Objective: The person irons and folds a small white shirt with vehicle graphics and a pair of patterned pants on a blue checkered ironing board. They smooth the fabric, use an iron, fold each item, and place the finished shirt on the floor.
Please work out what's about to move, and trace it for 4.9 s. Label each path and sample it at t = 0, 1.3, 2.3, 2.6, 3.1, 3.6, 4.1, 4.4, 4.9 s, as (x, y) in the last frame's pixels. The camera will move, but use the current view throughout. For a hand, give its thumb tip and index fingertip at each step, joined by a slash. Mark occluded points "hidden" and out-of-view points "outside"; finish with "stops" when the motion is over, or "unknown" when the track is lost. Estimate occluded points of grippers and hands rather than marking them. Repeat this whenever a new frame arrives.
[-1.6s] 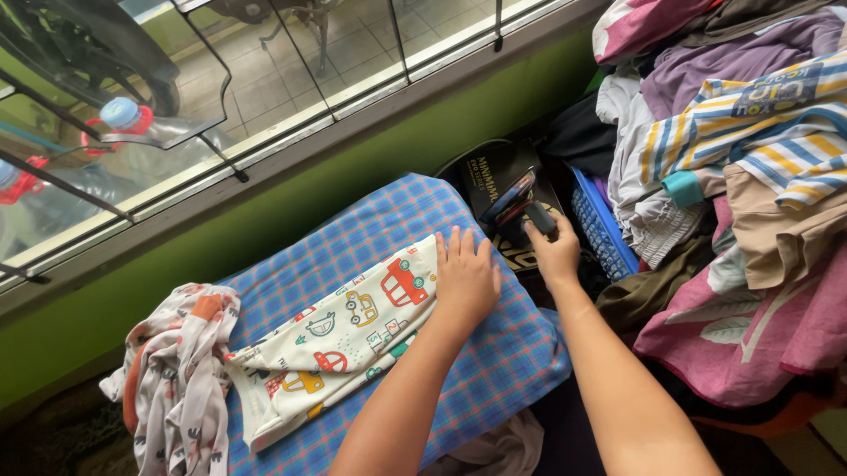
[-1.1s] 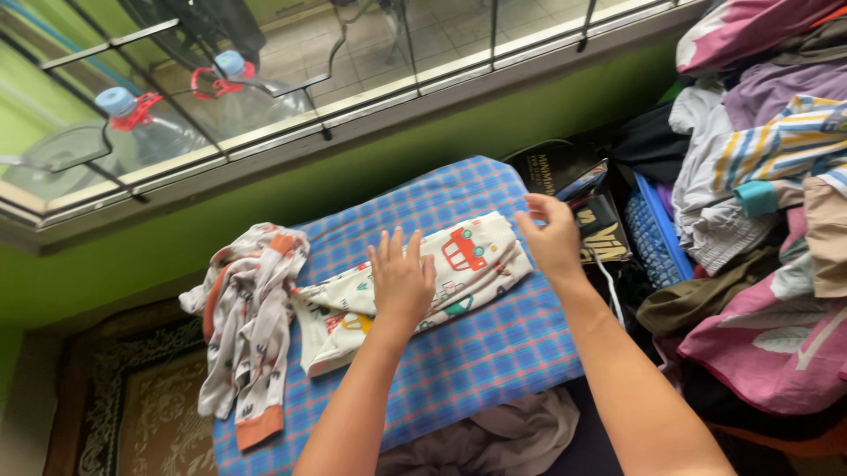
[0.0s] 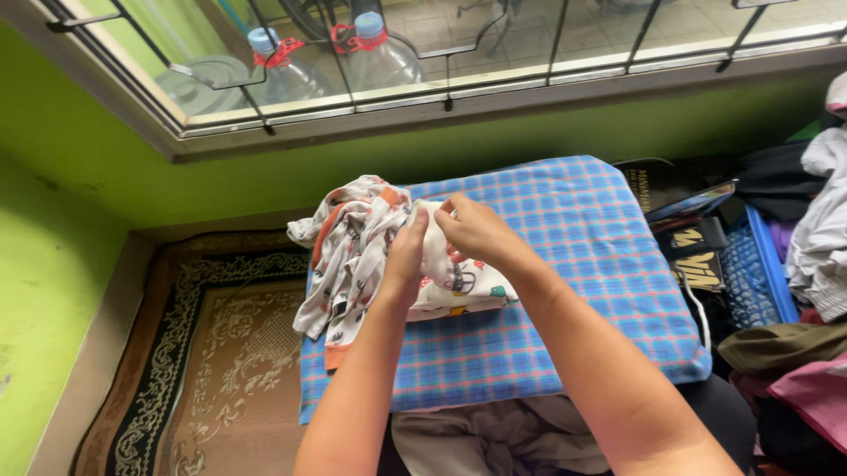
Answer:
white shirt with vehicle graphics: (457, 275) (457, 270) (539, 242) (534, 242) (532, 229) (536, 231) (542, 242) (524, 254) (523, 241)
clothes iron: (691, 222) (691, 222) (691, 222) (691, 222) (691, 222) (696, 213) (671, 173) (564, 217) (510, 247)
left hand: (422, 219)/(434, 220) (439, 273)/(418, 239) (501, 212)/(481, 212) (479, 218)/(470, 220) (584, 245)/(561, 205) (589, 255)/(564, 212) (518, 229)/(496, 202) (493, 255)/(483, 258) (515, 301)/(510, 308)
right hand: (438, 217)/(448, 221) (466, 257)/(486, 240) (546, 301)/(518, 285) (537, 304)/(517, 292) (625, 229)/(624, 214) (696, 227)/(726, 222) (678, 161)/(705, 156) (554, 193)/(571, 180) (487, 225)/(502, 211)

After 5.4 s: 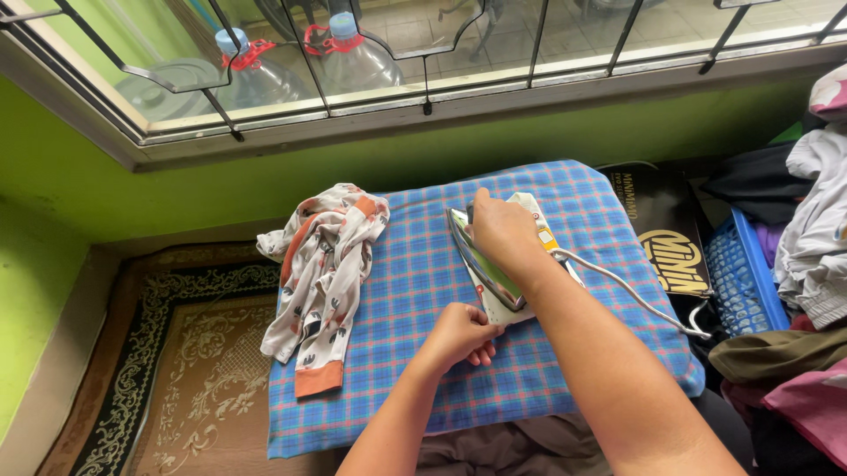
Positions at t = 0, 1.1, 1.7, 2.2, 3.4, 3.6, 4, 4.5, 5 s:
white shirt with vehicle graphics: (510, 260) (506, 266) (508, 273) (502, 264) (496, 260) (498, 260) (504, 260) (359, 252) (188, 416)
clothes iron: (492, 262) (543, 257) (547, 238) (657, 172) (669, 230) (669, 229) (669, 229) (669, 229) hidden
left hand: (501, 328)/(496, 336) (489, 246)/(470, 242) (464, 240)/(455, 232) (461, 241)/(455, 230) (460, 243)/(450, 224) (460, 242)/(443, 227) (484, 261)/(466, 266) (303, 281)/(309, 254) (137, 464)/(147, 434)
right hand: (467, 228)/(487, 211) (529, 217)/(557, 205) (538, 191)/(565, 177) (693, 149)/(712, 137) (695, 244)/(721, 240) (668, 232)/(679, 228) (535, 263)/(559, 247) (377, 255)/(376, 237) (192, 397)/(195, 372)

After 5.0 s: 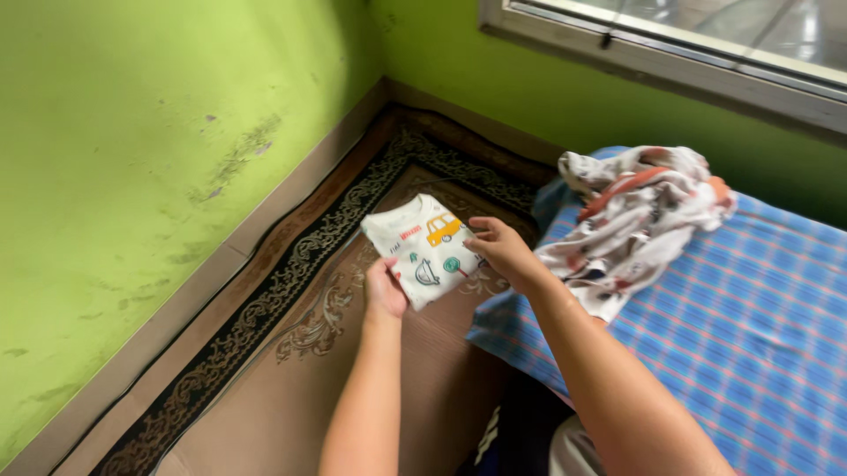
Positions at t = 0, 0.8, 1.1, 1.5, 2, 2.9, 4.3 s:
white shirt with vehicle graphics: (423, 247) (393, 255) (400, 244) stops
patterned pants with orange cuffs: (629, 245) (629, 245) (629, 245) (642, 251) (633, 248) (655, 254) outside
patterned top with orange trim: (622, 182) (622, 182) (622, 182) (622, 182) (622, 182) (660, 177) (779, 285)
left hand: (394, 257)/(404, 240) (378, 272)/(370, 270) (442, 218)/(430, 197) (613, 218)/(615, 208) (607, 183)/(595, 185) (608, 200)/(594, 199) (784, 292)/(755, 268)
right hand: (468, 242)/(471, 224) (442, 242)/(454, 230) (502, 217)/(503, 195) (700, 234)/(705, 212) (679, 260)/(683, 243) (783, 246)/(769, 245) outside

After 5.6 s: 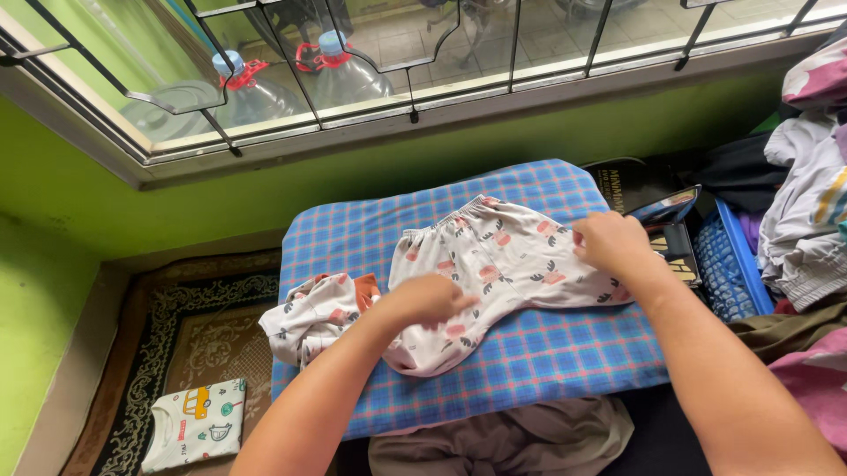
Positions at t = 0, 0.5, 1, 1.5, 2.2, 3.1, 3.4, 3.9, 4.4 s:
patterned pants with orange cuffs: (492, 264) (475, 281) (469, 271) (466, 222) (483, 133) (529, 152) (508, 142) (535, 185) (448, 248)
left hand: (472, 301)/(445, 318) (438, 238)/(427, 223) (422, 222)/(410, 221) (455, 138)/(452, 140) (457, 7)/outside (387, 19)/outside (366, 4)/outside (443, 169)/(482, 138) (346, 270)/(355, 259)
right hand: (577, 249)/(579, 243) (485, 207)/(480, 198) (494, 203)/(500, 191) (455, 142)/(468, 131) (565, 134)/(544, 135) (651, 97)/(636, 94) (651, 73)/(637, 78) (612, 75)/(602, 85) (499, 184)/(499, 182)

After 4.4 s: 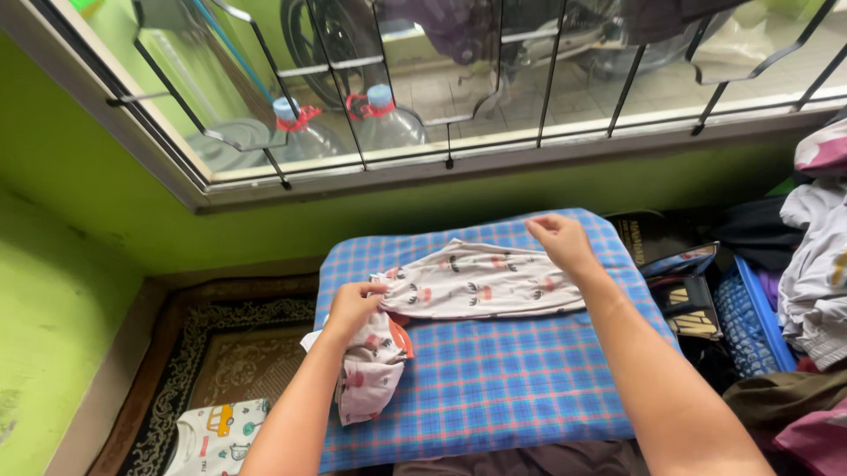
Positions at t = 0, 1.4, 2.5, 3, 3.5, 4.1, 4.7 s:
patterned pants with orange cuffs: (476, 282) (485, 278) (504, 302) (509, 290) (501, 292) (519, 263) (520, 273)
left hand: (380, 297)/(388, 287) (382, 269)/(383, 249) (479, 251)/(477, 250) (472, 254)/(465, 253) (448, 271)/(451, 261) (424, 238)/(425, 230) (508, 314)/(505, 297)
right hand: (528, 224)/(528, 223) (594, 263)/(601, 262) (527, 305)/(520, 280) (547, 281)/(544, 260) (593, 264)/(594, 255) (631, 247)/(634, 237) (610, 264)/(621, 256)

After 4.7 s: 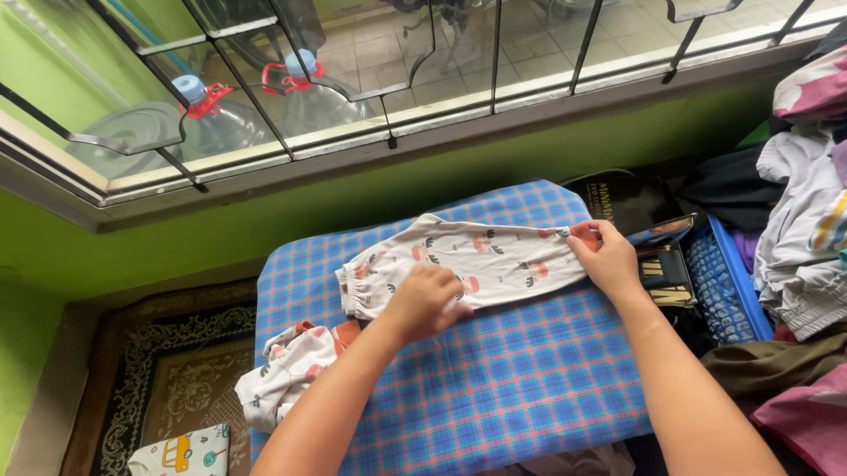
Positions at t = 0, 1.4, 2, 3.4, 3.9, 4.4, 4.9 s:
clothes iron: (660, 243) (660, 243) (660, 243) (490, 274) (489, 265) (427, 278) (444, 281)
patterned pants with orange cuffs: (474, 262) (466, 266) (466, 266) (433, 267) (438, 275) (444, 277) (435, 285)
left hand: (463, 311)/(458, 294) (502, 287)/(488, 241) (505, 289)/(489, 241) (375, 266)/(345, 247) (358, 274)/(357, 284) (357, 288)/(354, 284) (353, 289)/(341, 286)
right hand: (569, 241)/(580, 230) (518, 275)/(518, 240) (676, 256)/(716, 235) (466, 268)/(474, 242) (465, 252)/(484, 229) (404, 279)/(417, 249) (417, 281)/(430, 251)

